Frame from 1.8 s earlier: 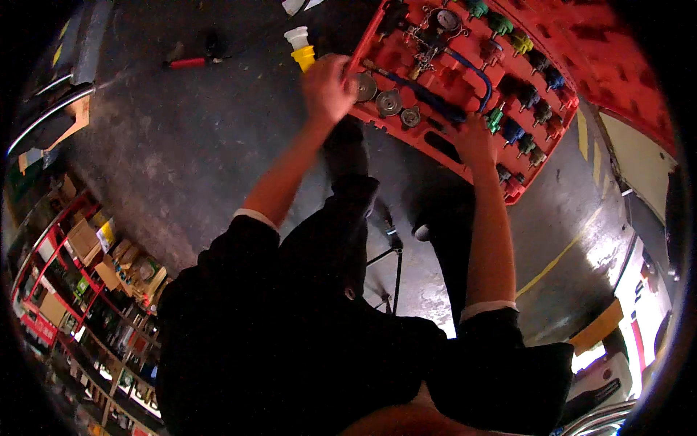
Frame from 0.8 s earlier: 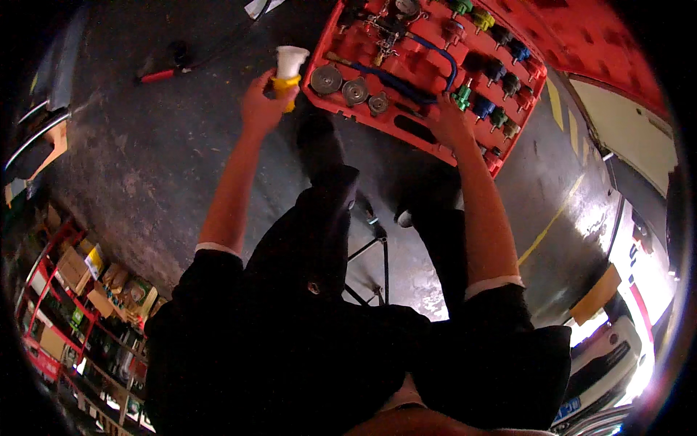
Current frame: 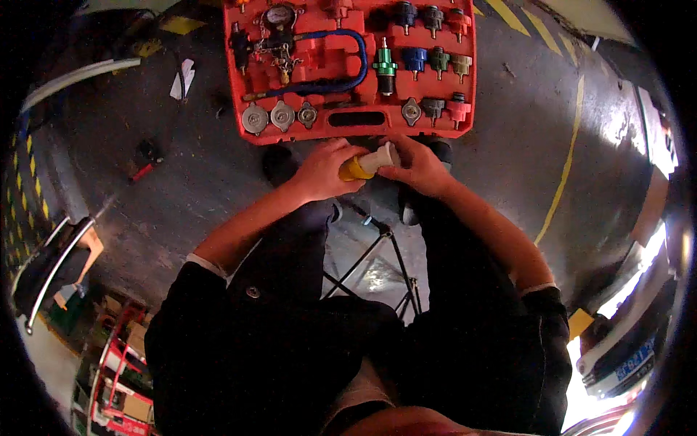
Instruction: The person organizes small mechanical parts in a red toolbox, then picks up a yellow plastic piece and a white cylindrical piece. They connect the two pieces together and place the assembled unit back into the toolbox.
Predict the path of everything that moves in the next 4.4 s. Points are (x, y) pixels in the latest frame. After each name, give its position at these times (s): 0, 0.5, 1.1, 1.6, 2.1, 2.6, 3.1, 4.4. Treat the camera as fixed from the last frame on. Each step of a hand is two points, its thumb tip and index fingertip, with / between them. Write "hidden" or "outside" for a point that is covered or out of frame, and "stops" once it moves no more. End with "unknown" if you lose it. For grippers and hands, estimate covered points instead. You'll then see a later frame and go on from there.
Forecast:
yellow plastic tube adapter: (353, 169) (345, 175) (370, 177) (361, 173) stops
white plastic tube adapter: (380, 159) (422, 142) (450, 142) (457, 150) (469, 142) (501, 348) (400, 347) (399, 340)
green and black metal adapter: (386, 69) (386, 69) (386, 69) (386, 72) (406, 93) outside (293, 383) (338, 283)
left hand: (359, 183)/(364, 152) (344, 188)/(354, 158) (368, 162)/(362, 139) (383, 96)/(388, 58) (391, 119)/(404, 66) (111, 418)/(194, 342) (174, 387)/(291, 297) (343, 293)/(341, 225)
right hand: (385, 173)/(384, 144) (417, 153)/(428, 124) (433, 147)/(449, 116) (440, 156)/(454, 125) (448, 150)/(466, 115) (464, 301)/(521, 189) (381, 286)/(386, 198) (378, 303)/(441, 181)

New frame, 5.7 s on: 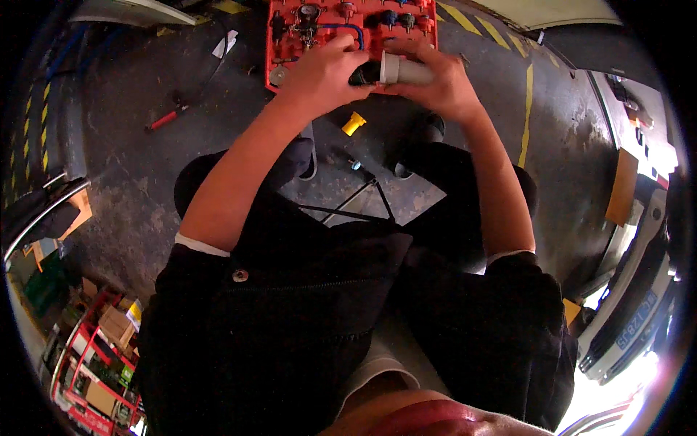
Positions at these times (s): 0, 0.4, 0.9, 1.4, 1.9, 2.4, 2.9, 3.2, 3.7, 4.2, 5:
white plastic tube adapter: (405, 71) (419, 60) (404, 74) (400, 82) (395, 87) (400, 80) (427, 67) (420, 67) (407, 64) (400, 70) (395, 84)
green and black metal adapter: (359, 74) (367, 55) (362, 79) (360, 84) (360, 90) (355, 80) (355, 81) (363, 91) (357, 81) (351, 80) (348, 82)
left hand: (368, 87)/(365, 54) (368, 69)/(376, 36) (361, 87)/(372, 60) (361, 93)/(369, 68) (357, 101)/(367, 75) (364, 89)/(365, 61) (363, 94)/(359, 66) (372, 106)/(364, 77) (370, 98)/(358, 70) (362, 94)/(354, 67) (342, 87)/(350, 65)
right hand: (397, 84)/(395, 40) (421, 80)/(413, 39) (394, 93)/(392, 60) (389, 100)/(387, 69) (380, 102)/(385, 73) (390, 95)/(392, 55) (432, 55)/(423, 46) (433, 56)/(419, 51) (421, 62)/(412, 51) (406, 81)/(413, 56) (397, 94)/(401, 83)

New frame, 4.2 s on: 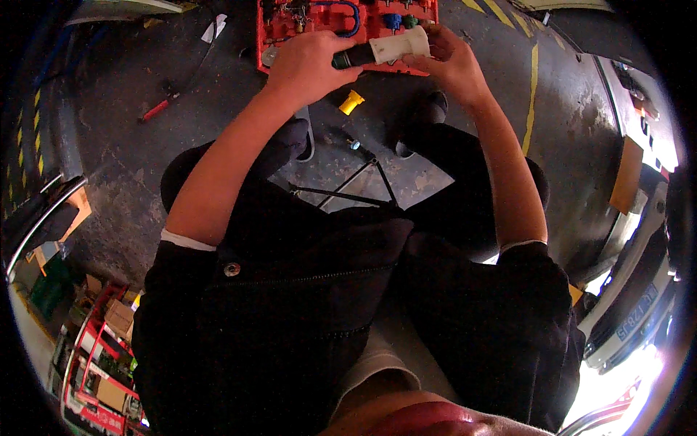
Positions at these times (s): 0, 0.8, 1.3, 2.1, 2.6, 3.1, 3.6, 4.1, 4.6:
yellow plastic tube adapter: (351, 102) (351, 102) (351, 102) (348, 93) (385, 48) (403, 55) (417, 78) (435, 50) (434, 49)
white plastic tube adapter: (400, 46) (395, 61) (384, 111) (378, 98) stops
green and black metal adapter: (346, 58) (344, 60) (337, 70) (333, 54) (335, 35) (370, 61) (377, 76) (349, 44) (365, 59)
left hand: (359, 73)/(349, 44) (337, 66)/(344, 42) (329, 77)/(335, 53) (330, 62)/(331, 38) (339, 53)/(337, 22) (365, 70)/(375, 44) (366, 81)/(383, 60) (359, 60)/(356, 28) (376, 78)/(365, 42)
right hand: (406, 58)/(414, 32) (397, 72)/(402, 60) (383, 120)/(384, 101) (344, 102)/(348, 89) (384, 65)/(400, 16) (400, 80)/(394, 18) (408, 95)/(392, 34) (421, 61)/(413, 31) (433, 46)/(422, 25)

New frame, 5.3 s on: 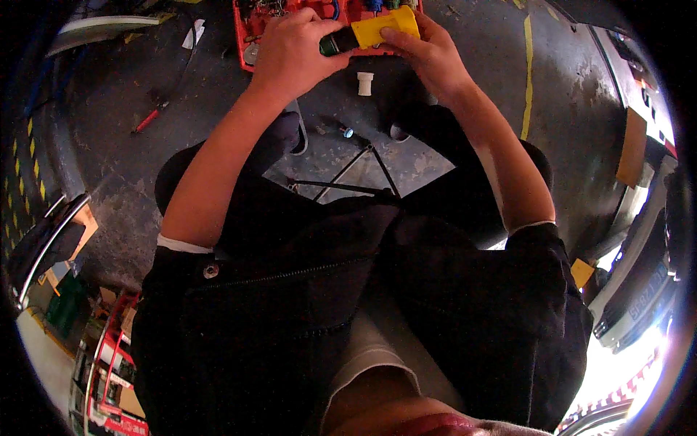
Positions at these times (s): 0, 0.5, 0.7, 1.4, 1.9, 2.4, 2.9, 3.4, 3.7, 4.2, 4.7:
yellow plastic tube adapter: (386, 28) (410, 14) (391, 14) (383, 8) (424, 22) (435, 4) (410, 10) (403, 13) (396, 10) (397, 3) outside
green and black metal adapter: (334, 44) (307, 14) outside outside outside outside (340, 1) outside outside (327, 9) (341, 32)
left hand: (346, 55)/(337, 22) outside outside outside outside outside (332, 8)/(329, 1) (323, 14)/outside (327, 13)/outside (323, 5)/(325, 1) (350, 65)/(351, 35)
right hand: (387, 32)/(385, 14) (412, 23)/(403, 7) (393, 31)/(387, 18) (374, 44)/(384, 24) (378, 55)/(390, 40) (415, 20)/(403, 8) (387, 37)/(389, 13) (390, 43)/(386, 18) (389, 43)/(384, 20) (376, 46)/(383, 21) (404, 40)/(400, 30)

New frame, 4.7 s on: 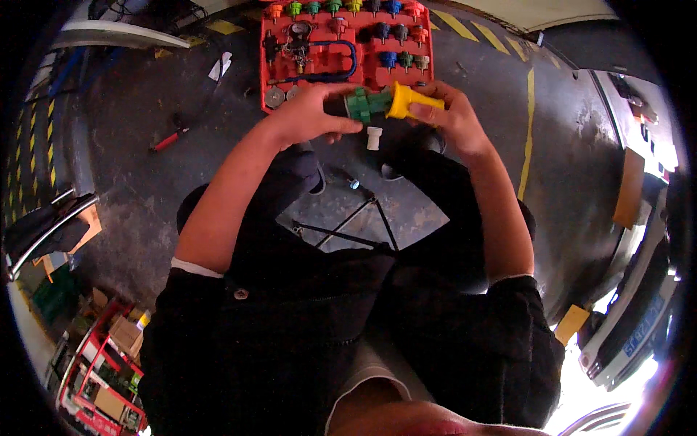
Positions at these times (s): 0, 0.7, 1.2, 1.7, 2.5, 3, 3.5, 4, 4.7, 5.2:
yellow plastic tube adapter: (414, 102) (415, 123) (414, 124) (409, 125) (402, 125) (398, 128) (393, 117) (385, 141) (386, 159) (385, 142)
green and black metal adapter: (355, 105) (342, 74) (367, 70) (366, 73) (367, 68) stops
left hand: (360, 131)/(363, 99) (353, 81)/(335, 72) (370, 73)/(363, 62) (366, 92)/(369, 66) (364, 86)/(372, 61) (362, 86)/(369, 60) (351, 84)/(361, 59) (356, 163)/(379, 110) (379, 172)/(386, 140) (375, 161)/(373, 126)
right hand: (409, 110)/(407, 97) (414, 134)/(426, 116) (411, 133)/(423, 119) (408, 136)/(418, 120) (403, 137)/(410, 118) (400, 140)/(406, 121) (396, 129)/(401, 108) (387, 154)/(383, 121) (400, 172)/(392, 146) (396, 158)/(397, 133)

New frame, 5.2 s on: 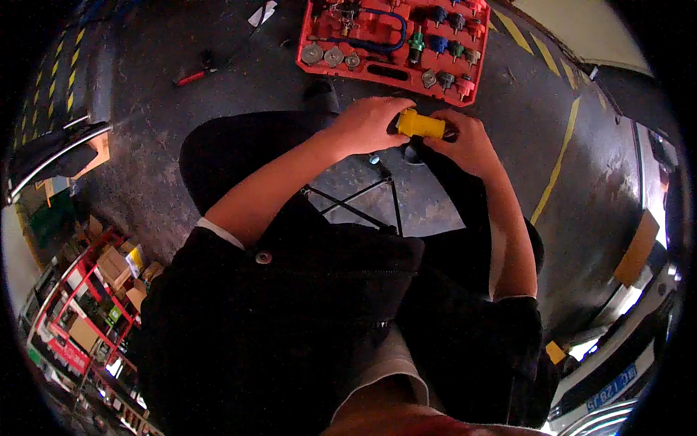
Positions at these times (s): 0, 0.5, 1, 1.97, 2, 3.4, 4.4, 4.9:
yellow plastic tube adapter: (420, 124) (419, 123) (410, 123) (383, 104) (382, 105) (358, 48) (401, 74) (403, 76)
small black and blue plug: (372, 158) (372, 158) (372, 158) (372, 158) (369, 159) (406, 59) (405, 73) (406, 74)
left hand: (405, 140)/(411, 105) (405, 141)/(407, 108) (404, 144)/(392, 116) (374, 117)/(377, 85) (372, 119)/(375, 87) (360, 64)/(363, 30) (399, 88)/(411, 53) (398, 90)/(414, 56)
right hand: (428, 143)/(435, 118) (423, 135)/(432, 109) (430, 120)/(430, 108) (379, 167)/(378, 153) (374, 166)/(374, 154) (404, 68)/(404, 47) (411, 84)/(412, 71) (412, 87)/(409, 77)

